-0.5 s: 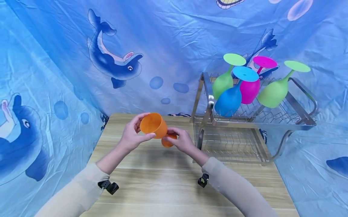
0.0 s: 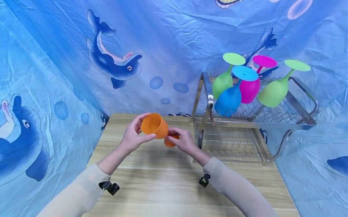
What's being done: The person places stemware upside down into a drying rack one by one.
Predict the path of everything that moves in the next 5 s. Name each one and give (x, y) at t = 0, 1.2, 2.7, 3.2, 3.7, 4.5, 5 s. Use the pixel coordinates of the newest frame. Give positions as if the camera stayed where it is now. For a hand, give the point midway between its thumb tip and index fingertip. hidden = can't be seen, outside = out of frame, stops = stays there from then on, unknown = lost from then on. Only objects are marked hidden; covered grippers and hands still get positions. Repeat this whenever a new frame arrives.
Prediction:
orange plastic wine glass: (158, 129) (164, 141) (164, 132) (165, 135) (166, 135) (167, 138) (170, 140)
left hand: (149, 124) (152, 143) (148, 139) (150, 142) stops
right hand: (162, 135) (170, 142) (169, 142) (165, 135) (166, 134) (166, 137) (168, 139)

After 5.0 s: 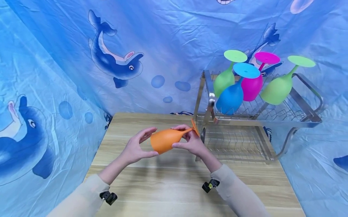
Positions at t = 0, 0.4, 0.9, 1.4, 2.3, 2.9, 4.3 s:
orange plastic wine glass: (171, 139) (178, 143) (202, 147) (237, 132) (282, 86) (275, 88) (258, 94)
left hand: (154, 141) (161, 124) (196, 105) (207, 103) stops
right hand: (169, 137) (175, 143) (200, 147) (236, 133) (281, 84) (271, 86) (266, 93)

